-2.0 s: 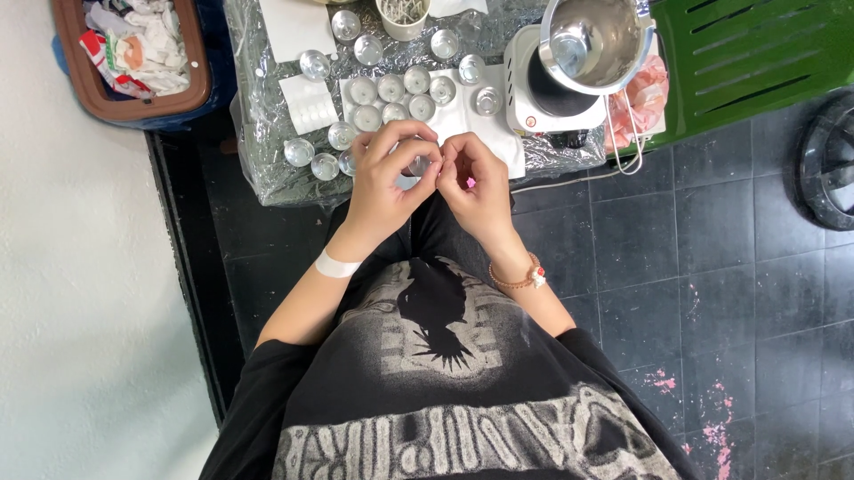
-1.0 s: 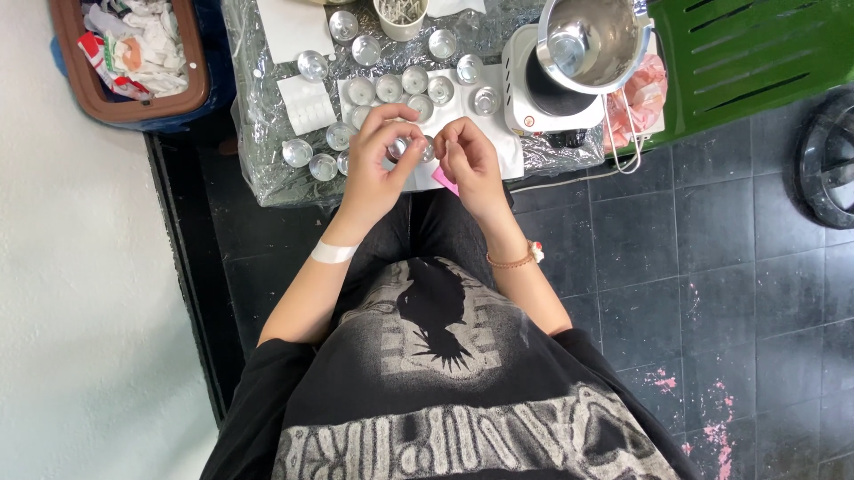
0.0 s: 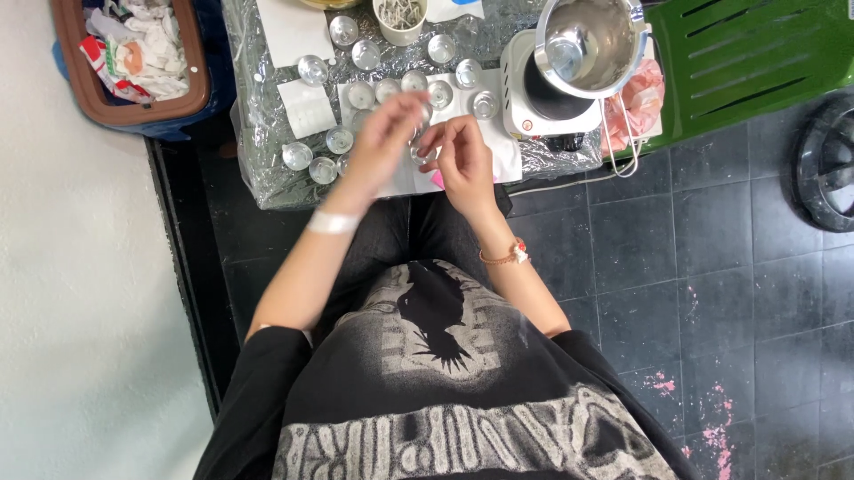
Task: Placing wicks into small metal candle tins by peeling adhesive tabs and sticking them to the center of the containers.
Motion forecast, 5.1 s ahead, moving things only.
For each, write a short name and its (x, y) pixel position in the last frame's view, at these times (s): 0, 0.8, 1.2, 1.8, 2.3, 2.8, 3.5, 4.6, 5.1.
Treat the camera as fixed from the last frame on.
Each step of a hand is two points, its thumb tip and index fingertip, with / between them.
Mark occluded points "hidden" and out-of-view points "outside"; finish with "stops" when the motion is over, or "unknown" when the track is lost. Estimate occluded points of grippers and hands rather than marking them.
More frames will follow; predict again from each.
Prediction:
small metal candle tin: hidden hidden (420, 105) (424, 127) (421, 123) (422, 119) (418, 119) (413, 117) (411, 116)
right hand: (442, 138)/(442, 138) (442, 125)/(444, 127) (448, 115)/(450, 113) (432, 128)/(436, 120) (427, 128)/(430, 122) (438, 134)/(429, 125) (433, 136)/(428, 126) stops

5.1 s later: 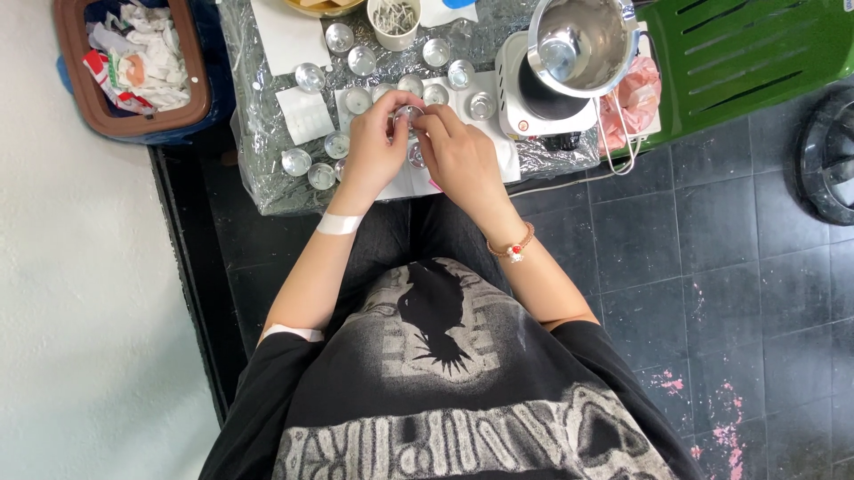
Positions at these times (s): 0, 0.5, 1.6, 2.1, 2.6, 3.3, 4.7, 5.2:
small metal candle tin: (406, 117) (404, 110) (411, 111) (381, 95) (387, 96) (389, 97) (395, 106) (397, 107)
short candle wick with metal base: hidden hidden hidden hidden hidden (398, 14) (395, 106) (393, 108)
left hand: (405, 114)/(416, 102) (401, 108)/(411, 92) (407, 116)/(419, 92) (400, 119)/(388, 74) (403, 117)/(390, 71) (405, 119)/(391, 70) (405, 122)/(397, 71) (408, 124)/(401, 75)
right hand: (423, 137)/(418, 124) (416, 142)/(416, 116) (423, 131)/(416, 106) (428, 25)/(421, 6) (395, 10)/(393, 10) (402, 21)/(405, 14) (399, 106)/(401, 99) (399, 112)/(402, 99)

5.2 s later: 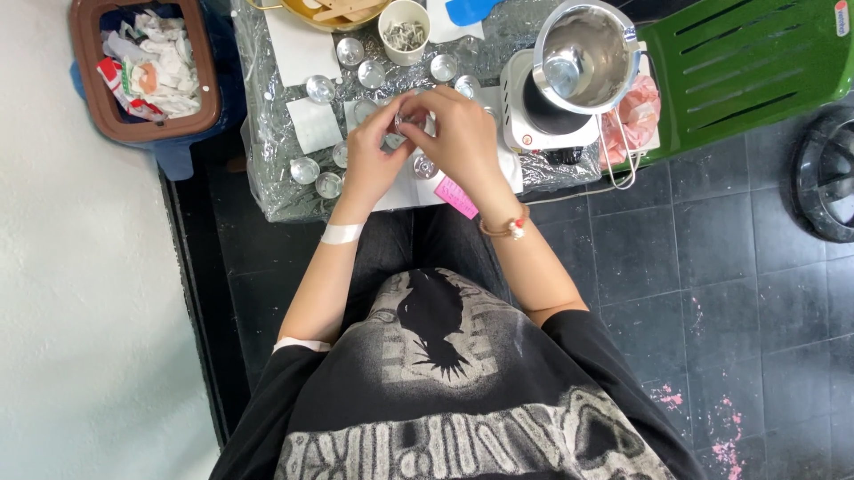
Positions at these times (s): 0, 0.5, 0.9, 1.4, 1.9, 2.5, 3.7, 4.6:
small metal candle tin: (406, 120) (408, 120) (409, 117) (410, 121) (438, 137) (454, 142) stops
small metal candle tin: (487, 119) (487, 119) (487, 119) (487, 119) (487, 119) (487, 119) (487, 119) (397, 164)
short candle wick with metal base: (403, 121) (408, 120) (409, 119) (409, 123) (438, 137) (454, 142) stops
left hand: (416, 136)/(411, 89) (419, 139)/(415, 91) (421, 134)/(413, 89) (418, 139)/(413, 92) (453, 155)/(436, 110) (332, 158)/(323, 146) (378, 191)/(373, 181) (400, 188)/(387, 145)
right hand: (408, 124)/(412, 113) (411, 125)/(413, 118) (429, 129)/(424, 118) (427, 140)/(413, 130) (429, 163)/(447, 120) (451, 159)/(462, 129) (451, 164)/(458, 146) (405, 184)/(403, 173)

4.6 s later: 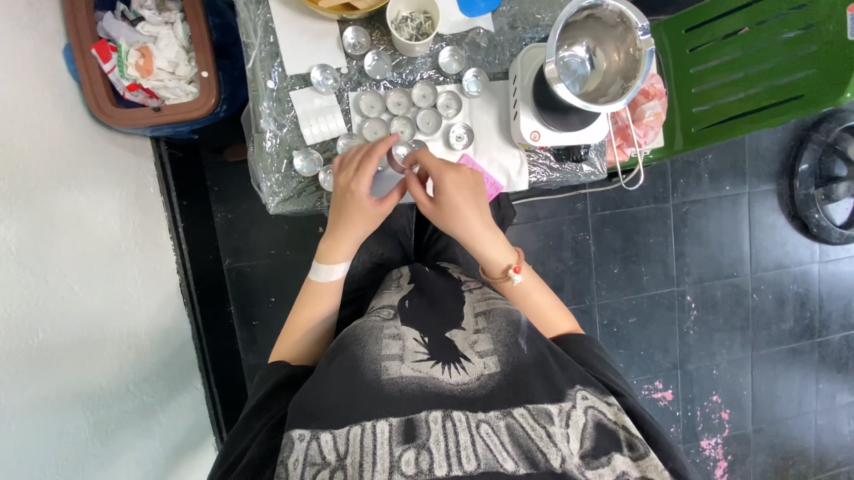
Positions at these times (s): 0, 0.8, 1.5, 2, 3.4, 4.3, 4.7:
small metal candle tin: (403, 156) (490, 140) (488, 133) (488, 133) (488, 133) (442, 147) (425, 149)
small white adhesive tab: hidden hidden hidden hidden (516, 141) (460, 136) (449, 127)
left hand: (404, 180)/(393, 136) (300, 124)/(289, 118) (311, 123)/(295, 107) (301, 116)/(287, 94) (476, 161)/(480, 144) (445, 165)/(433, 131) (433, 167)/(414, 131)
right hand: (411, 176)/(408, 165) (486, 151)/(494, 151) (416, 127)/(426, 127) (320, 116)/(320, 106) (511, 143)/(513, 144) (464, 142)/(463, 137) (446, 136)/(448, 130)

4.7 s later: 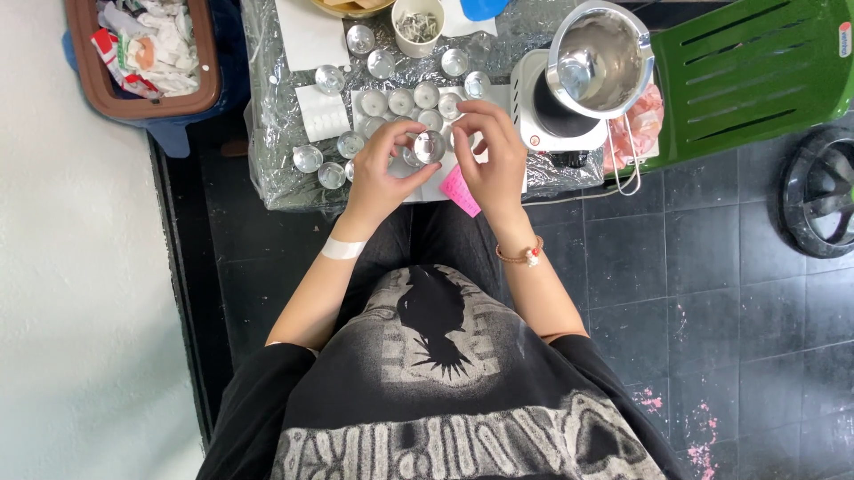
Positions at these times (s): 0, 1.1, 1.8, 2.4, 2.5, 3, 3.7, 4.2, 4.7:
small metal candle tin: (428, 147) (428, 152) (428, 153) (428, 154) (427, 155) (425, 152) (423, 151) (410, 148) (401, 152)
small white adhesive tab: (454, 125) hidden hidden hidden hidden hidden hidden (435, 141) (433, 139)
left hand: (436, 166)/(418, 128) (436, 171)/(421, 136) (436, 172)/(422, 135) (437, 172)/(423, 135) (437, 173)/(423, 136) (437, 171)/(423, 132) (434, 171)/(421, 130) (428, 148)/(424, 143) (412, 138)/(411, 137)
right hand: (450, 134)/(453, 129) (428, 159)/(435, 150) (433, 159)/(435, 152) (433, 161)/(433, 151) (432, 164)/(433, 154) (435, 159)/(437, 151) (436, 161)/(439, 153) (443, 141)/(448, 134) (437, 140)/(436, 138)

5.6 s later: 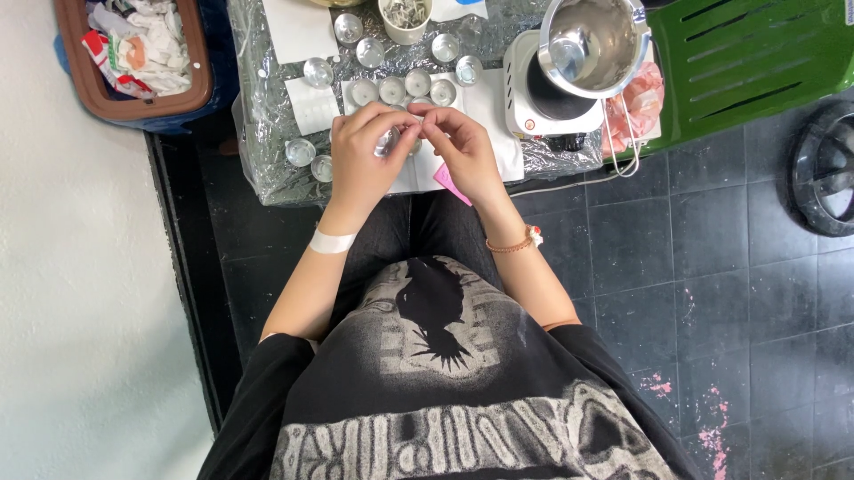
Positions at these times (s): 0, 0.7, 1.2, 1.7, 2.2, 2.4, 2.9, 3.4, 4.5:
small metal candle tin: (386, 141) (381, 137) (384, 135) (385, 134) (385, 133) (383, 132) (382, 136) (370, 129) hidden
left hand: (417, 128)/(412, 124) (414, 125)/(410, 119) (413, 124)/(412, 118) (414, 127)/(404, 127) (413, 131)/(405, 129) (411, 132)/(405, 129) (415, 126)/(413, 121) (399, 119)/(400, 118) outside
right hand: (427, 126)/(419, 124) (422, 124)/(420, 125) (422, 126)/(424, 123) (417, 131)/(423, 125) (419, 130)/(412, 134) (420, 129)/(410, 136) (427, 124)/(414, 124) (433, 121)/(416, 126) (444, 121)/(444, 122)

